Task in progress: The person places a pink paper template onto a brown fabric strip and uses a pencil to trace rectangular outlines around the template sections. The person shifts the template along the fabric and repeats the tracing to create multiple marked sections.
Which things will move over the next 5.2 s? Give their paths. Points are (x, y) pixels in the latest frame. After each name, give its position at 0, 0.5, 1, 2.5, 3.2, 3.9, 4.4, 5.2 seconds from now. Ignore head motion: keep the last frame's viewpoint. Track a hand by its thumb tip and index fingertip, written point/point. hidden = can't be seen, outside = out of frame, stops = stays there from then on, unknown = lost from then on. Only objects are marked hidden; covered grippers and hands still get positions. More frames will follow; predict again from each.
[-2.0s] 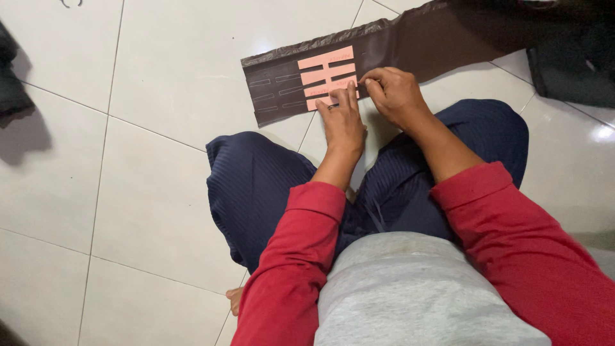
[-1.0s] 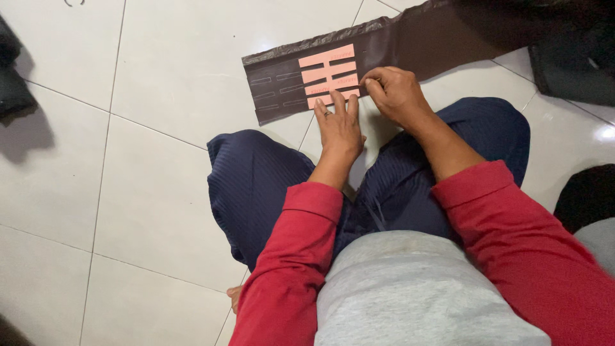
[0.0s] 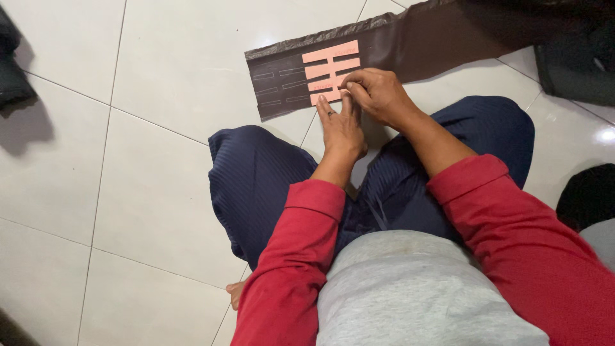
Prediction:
pink paper template: (332, 71) (332, 71) (332, 71) (332, 71) (332, 71) (333, 71) (337, 72) (371, 51)
brown fabric strip: (413, 44) (413, 44) (413, 44) (413, 44) (413, 44) (413, 44) (418, 40) (364, 44)
thin pencil: (344, 86) (351, 87) (367, 83) (338, 99) hidden hidden hidden hidden
left hand: (357, 138)/(352, 92) (361, 141)/(351, 91) (362, 134)/(350, 94) (338, 90)/(335, 89) (337, 89)/(340, 90) (353, 119)/(333, 80) (331, 118)/(292, 90) (279, 101)/(243, 80)
right hand: (351, 85)/(348, 82) (358, 84)/(355, 82) (373, 81)/(371, 79) (344, 101)/(341, 97) (368, 77)/(361, 81) (356, 78)/(365, 62) (358, 63)/(368, 41) (394, 32)/(402, 16)

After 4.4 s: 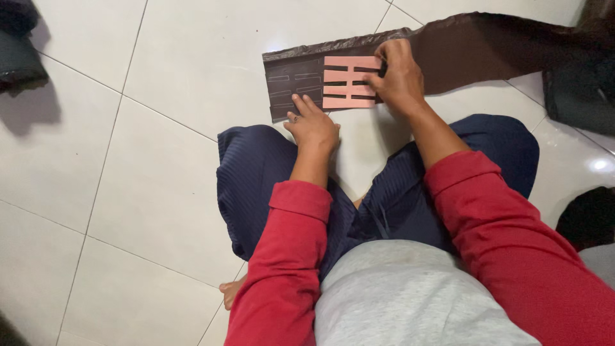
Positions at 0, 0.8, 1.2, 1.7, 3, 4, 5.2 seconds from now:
pink paper template: (350, 82) (384, 64) (346, 68) (345, 68) stops
brown fabric strip: (430, 58) (378, 57) (372, 58) stops
left hand: (338, 125)/(302, 95) (289, 105)/(256, 81) (362, 148)/(338, 109) (363, 135)/(336, 98) (357, 135)/(332, 98) (359, 132)/(336, 93) (359, 129)/(350, 83)
right hand: (370, 75)/(382, 54) (407, 48)/(416, 33) (368, 50)/(374, 36) (366, 50)/(372, 35) (361, 50)/(366, 36) (362, 49)/(368, 35) (407, 49)/(396, 62)

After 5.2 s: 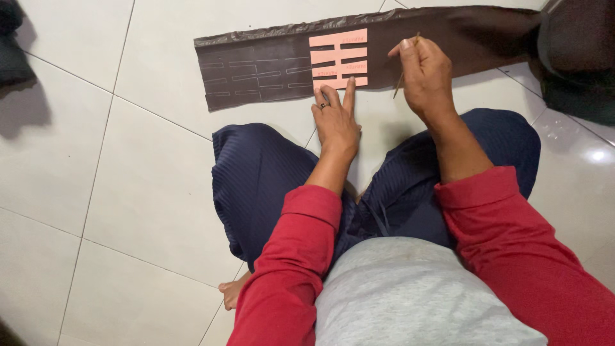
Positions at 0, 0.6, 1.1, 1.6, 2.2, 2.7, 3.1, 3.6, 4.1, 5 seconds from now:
thin pencil: (406, 66) (328, 77) (324, 77) (323, 78) (344, 73) (326, 74) (322, 74) (322, 65) (342, 63) (321, 61)
left hand: (359, 124)/(349, 78) (351, 116)/(341, 84) (357, 115)/(342, 79) (357, 117)/(342, 81) (352, 117)/(348, 79) (351, 122)/(338, 91) (353, 125)/(340, 91) (350, 121)/(338, 90) (351, 114)/(346, 81) (349, 119)/(339, 91)
right hand: (407, 41)/(396, 54) (341, 77)/(339, 74) (333, 77)/(333, 75) (332, 77)/(331, 76) (348, 70)/(349, 70) (333, 69)/(333, 67) (329, 69)/(328, 67) (329, 62)/(328, 61) (346, 57)/(347, 58) (327, 55)/(327, 54)

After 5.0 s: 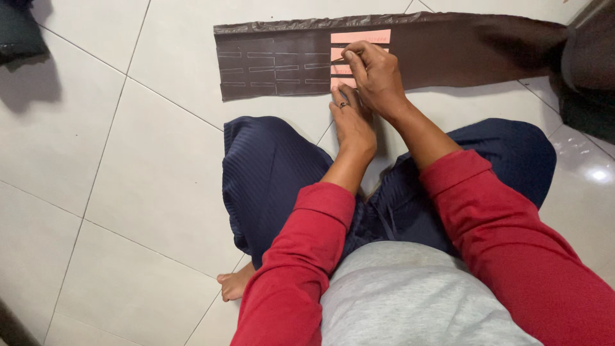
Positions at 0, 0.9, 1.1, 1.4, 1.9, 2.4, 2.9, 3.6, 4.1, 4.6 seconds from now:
thin pencil: (340, 60) (337, 48) (338, 46) (353, 47) (375, 43) (372, 46) (395, 46) (396, 47) (395, 54) (394, 54)
left hand: (361, 120)/(354, 91) (364, 121)/(353, 87) (363, 121)/(354, 89) (367, 121)/(362, 85) (365, 116)/(363, 82) stops
right hand: (348, 53)/(347, 53) (340, 49)/(341, 47) (342, 46)/(342, 43) (359, 45)/(359, 45) (384, 38)/(383, 38) (379, 41)/(380, 41) (402, 41)/(402, 42) (402, 41)/(403, 43) (400, 48)/(401, 50) (400, 47)/(400, 50)

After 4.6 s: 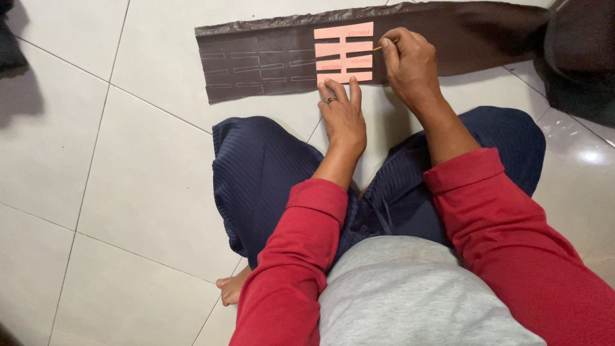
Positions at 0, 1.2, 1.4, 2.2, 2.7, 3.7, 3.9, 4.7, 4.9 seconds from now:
thin pencil: (380, 47) (370, 53) (374, 54) (379, 63) (377, 65) (352, 71) (355, 70) (377, 72) (377, 73)
right hand: (385, 40)/(386, 43) (377, 50)/(378, 50) (381, 48)/(381, 49) (383, 57)/(383, 59) (382, 59)/(382, 59) (356, 70)/(357, 69) (361, 70)/(363, 69) (382, 68)/(383, 67) (381, 69)/(382, 68)

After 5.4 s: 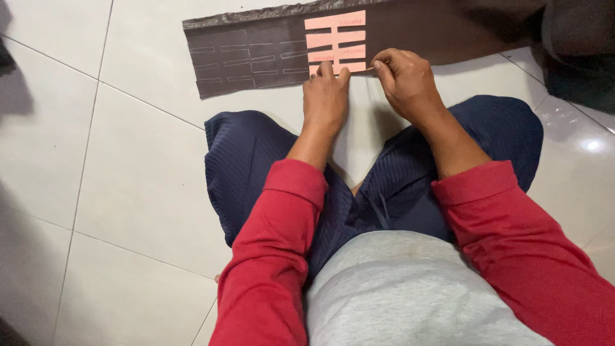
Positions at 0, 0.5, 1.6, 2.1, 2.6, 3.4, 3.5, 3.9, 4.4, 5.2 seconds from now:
pink paper template: (335, 44) (335, 44) (335, 44) (337, 47) (380, 45) (331, 58) stops
brown fabric strip: (369, 36) (369, 36) (369, 36) (370, 33) (326, 54) (303, 52) stops
thin pencil: (372, 67) (369, 69) (389, 30) (381, 18) (435, 13) (375, 25) (375, 25) (378, 24) (379, 25) hidden
left hand: (339, 86)/(340, 74) (330, 69)/(340, 70) (314, 66)/(320, 54) (313, 103)/(295, 54) (271, 95)/(252, 81) (362, 135)/(334, 100) (360, 124)/(330, 89) (357, 117)/(335, 93) (340, 122)/(329, 91) (338, 130)/(341, 78)
right hand: (377, 62)/(377, 62) (372, 64)/(374, 63) (376, 32)/(383, 31) (360, 46)/(377, 19) (412, 29)/(424, 13) (357, 38)/(366, 24) (358, 36)/(367, 23) (361, 36)/(369, 23) stops

